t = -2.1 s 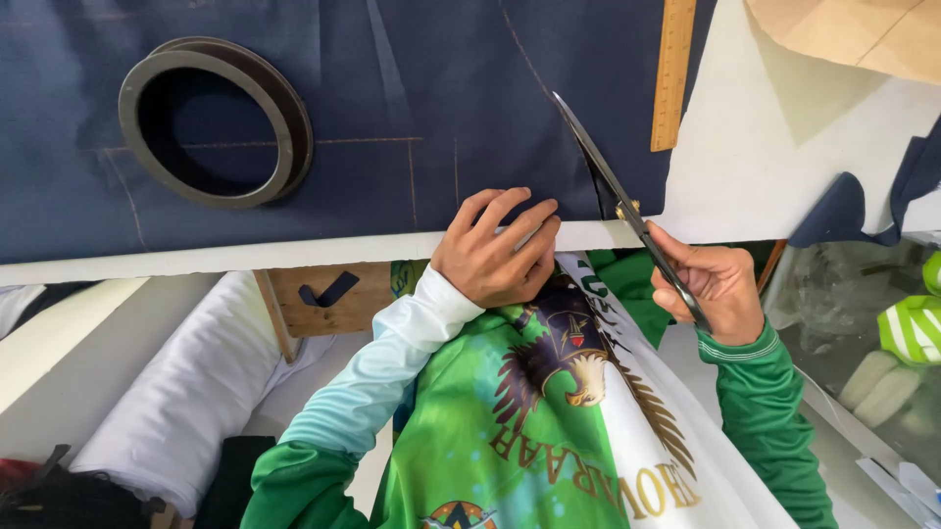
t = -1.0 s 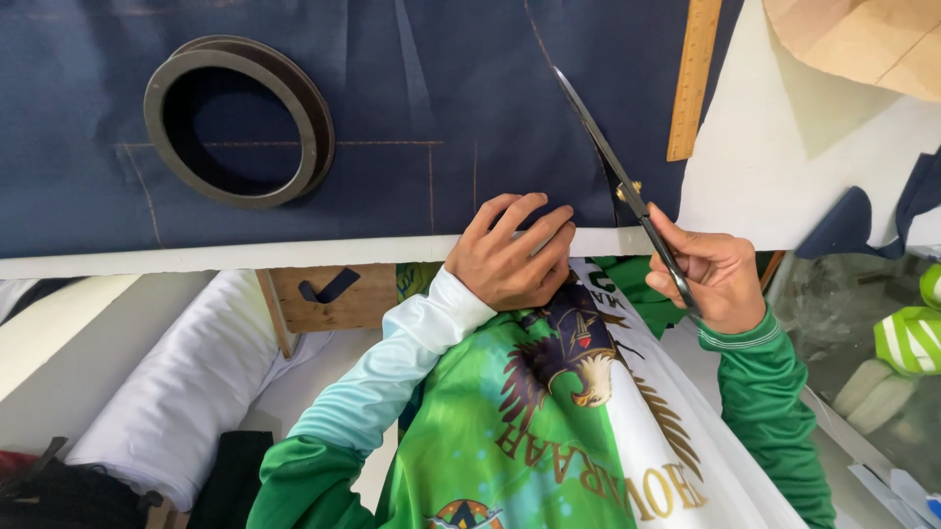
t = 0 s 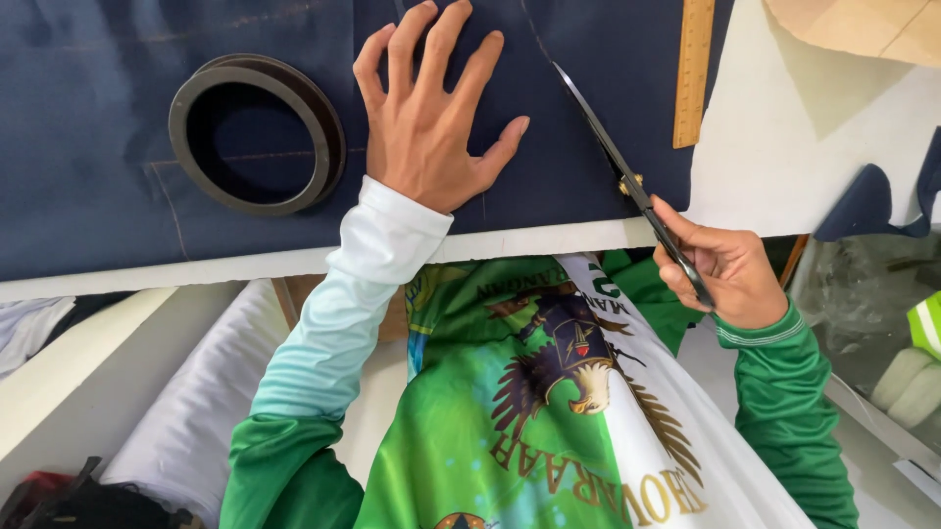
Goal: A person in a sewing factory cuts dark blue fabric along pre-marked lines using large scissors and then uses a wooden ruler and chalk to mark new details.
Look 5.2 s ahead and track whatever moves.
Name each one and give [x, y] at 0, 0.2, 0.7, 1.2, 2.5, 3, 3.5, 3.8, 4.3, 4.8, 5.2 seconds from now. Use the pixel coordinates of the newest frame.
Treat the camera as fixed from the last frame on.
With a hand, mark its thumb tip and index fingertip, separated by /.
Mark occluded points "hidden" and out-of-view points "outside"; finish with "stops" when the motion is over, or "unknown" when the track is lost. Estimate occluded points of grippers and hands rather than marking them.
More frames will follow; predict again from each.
large black tailor's scissors: [632, 185] [638, 186] [622, 171] [621, 163] [592, 147] [584, 134] [577, 127] [578, 127] [568, 116] [565, 115] [562, 109]
left hand: [521, 110]/[494, 41] [521, 110]/[500, 40] [522, 110]/[501, 38] [523, 113]/[499, 32] [521, 114]/[490, 28] [520, 118]/[486, 27] [520, 115]/[482, 24] [521, 118]/[479, 17] [521, 118]/[486, 30] stops
right hand: [669, 266]/[662, 201] [678, 279]/[667, 205] [645, 260]/[649, 192] [644, 257]/[649, 182] [598, 243]/[613, 170] [594, 231]/[608, 153] [583, 222]/[596, 149] [590, 224]/[602, 147] [571, 214]/[589, 141] [570, 219]/[585, 150] [567, 207]/[580, 138]

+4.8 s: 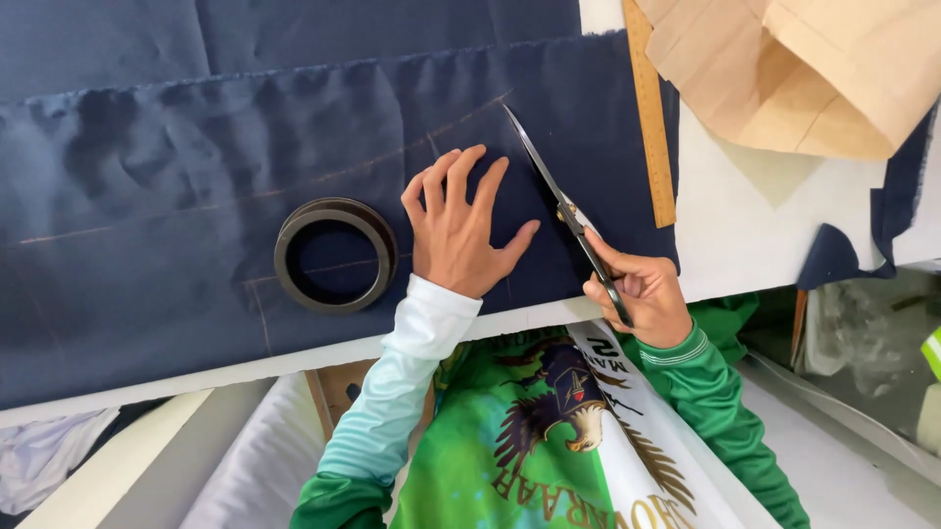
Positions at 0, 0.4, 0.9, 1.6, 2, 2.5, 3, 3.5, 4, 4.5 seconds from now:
large black tailor's scissors: [569, 213] [566, 209] [565, 208] [574, 210] [615, 191] [640, 83] [621, 140] [646, 106] [649, 84] [653, 54]
right hand: [585, 292]/[588, 237] [581, 283]/[583, 229] [577, 285]/[582, 232] [588, 278]/[585, 229] [678, 228]/[644, 195] [749, 91]/[679, 69] [715, 180]/[656, 139] [740, 140]/[677, 94] [749, 76]/[676, 70] [762, 25]/[681, 33]

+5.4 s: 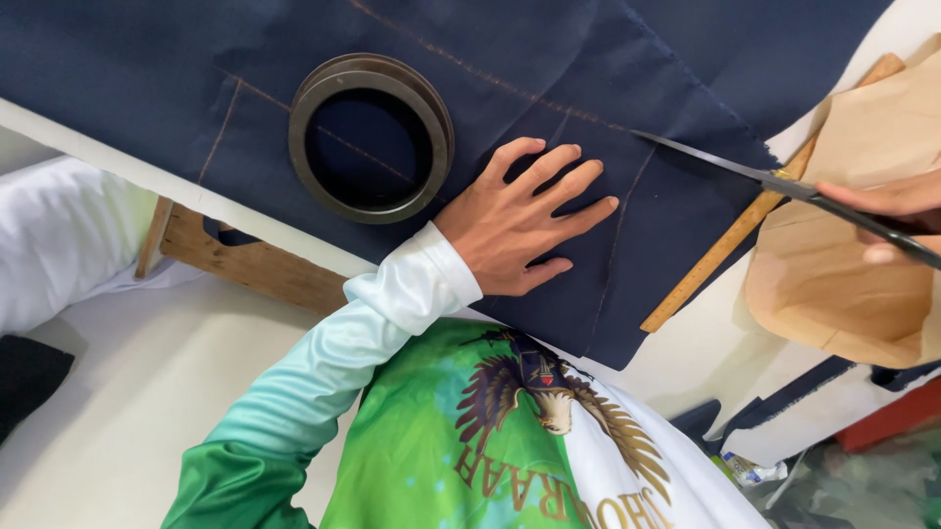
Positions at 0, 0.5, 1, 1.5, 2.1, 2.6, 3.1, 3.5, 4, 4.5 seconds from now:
large black tailor's scissors: [784, 185] [784, 184] [796, 180] [778, 176] [779, 178] [756, 173] [736, 170] [734, 166] [714, 164] [710, 167]
right hand: [868, 254]/[822, 179] [869, 257]/[813, 188] [878, 247]/[830, 176] [861, 246]/[801, 175] [863, 248]/[807, 176] [832, 248]/[786, 173] [806, 238]/[769, 167] [805, 238]/[770, 164] [789, 236]/[750, 162] [782, 243]/[745, 170]

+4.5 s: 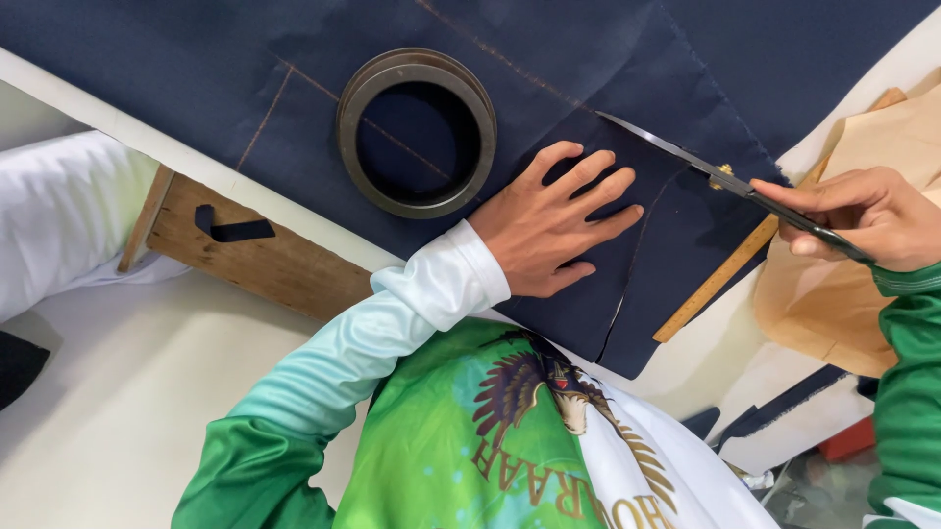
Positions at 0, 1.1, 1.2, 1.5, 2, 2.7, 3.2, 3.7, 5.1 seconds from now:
large black tailor's scissors: [726, 179] [697, 161] [699, 163] [697, 163] [682, 157] [666, 152] [666, 151] [657, 149] [641, 149]
left hand: [590, 270]/[638, 208] [589, 269]/[635, 207] [589, 270]/[635, 207] [589, 270]/[635, 207] [588, 269]/[635, 207] [587, 270]/[634, 206] [586, 268]/[633, 206] [485, 221]/[472, 119] [461, 162]/[456, 67]
right hand: [793, 253]/[759, 184] [764, 238]/[730, 166] [764, 238]/[731, 167] [762, 236]/[730, 170] [746, 238]/[715, 165] [728, 236]/[697, 159] [724, 236]/[700, 159] [722, 231]/[687, 155] [699, 236]/[679, 158]

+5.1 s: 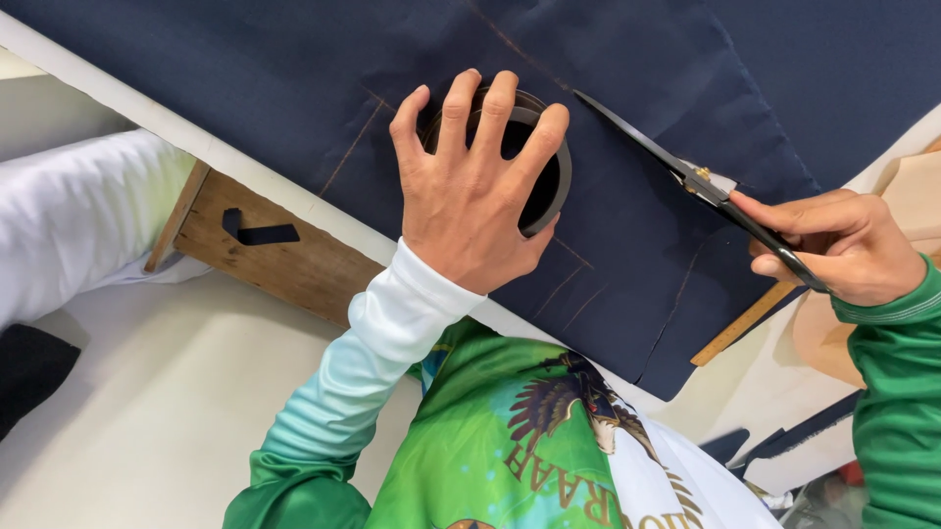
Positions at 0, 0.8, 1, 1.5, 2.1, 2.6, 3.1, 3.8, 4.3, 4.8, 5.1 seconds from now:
large black tailor's scissors: [700, 182] [693, 179] [694, 177] [674, 175] [675, 169] [663, 170] [654, 155] [651, 159] [628, 149] stops
left hand: [538, 196]/[554, 113] [537, 199]/[554, 113] [534, 198]/[552, 109] [531, 194]/[552, 105] [534, 201]/[551, 111] [529, 187]/[553, 107] [535, 202]/[556, 99] [533, 204]/[550, 95] [534, 205]/[553, 90] [559, 185]/[504, 67] [386, 62]/[391, 15]
right hand: [757, 270]/[739, 193] [743, 267]/[730, 192] [746, 266]/[734, 187] [723, 261]/[714, 187] [725, 254]/[705, 173] [705, 259]/[703, 179] [700, 245]/[692, 163] [700, 252]/[688, 170] [674, 242]/[664, 161] stops

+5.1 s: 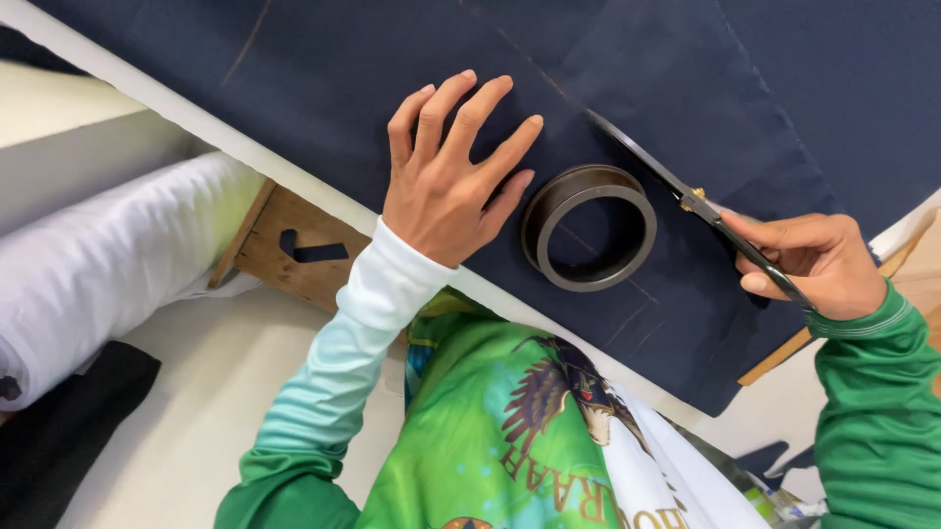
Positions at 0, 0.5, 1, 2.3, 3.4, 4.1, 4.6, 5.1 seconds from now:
large black tailor's scissors: [698, 204] [690, 197] [689, 193] [663, 169] [653, 157] [640, 144] [640, 140] [627, 126]
left hand: [526, 157]/[536, 125] [522, 155]/[532, 123] [516, 157]/[525, 122] [507, 152]/[518, 114] [504, 153]/[510, 123] [495, 133]/[502, 122] [494, 137]/[506, 122] [491, 129]/[501, 120]
right hand: [738, 288]/[728, 215] [727, 279]/[717, 204] [731, 272]/[719, 199] [704, 250]/[693, 176] [687, 244]/[679, 166] [681, 231]/[672, 150] [681, 224]/[668, 146] [669, 217]/[657, 132]

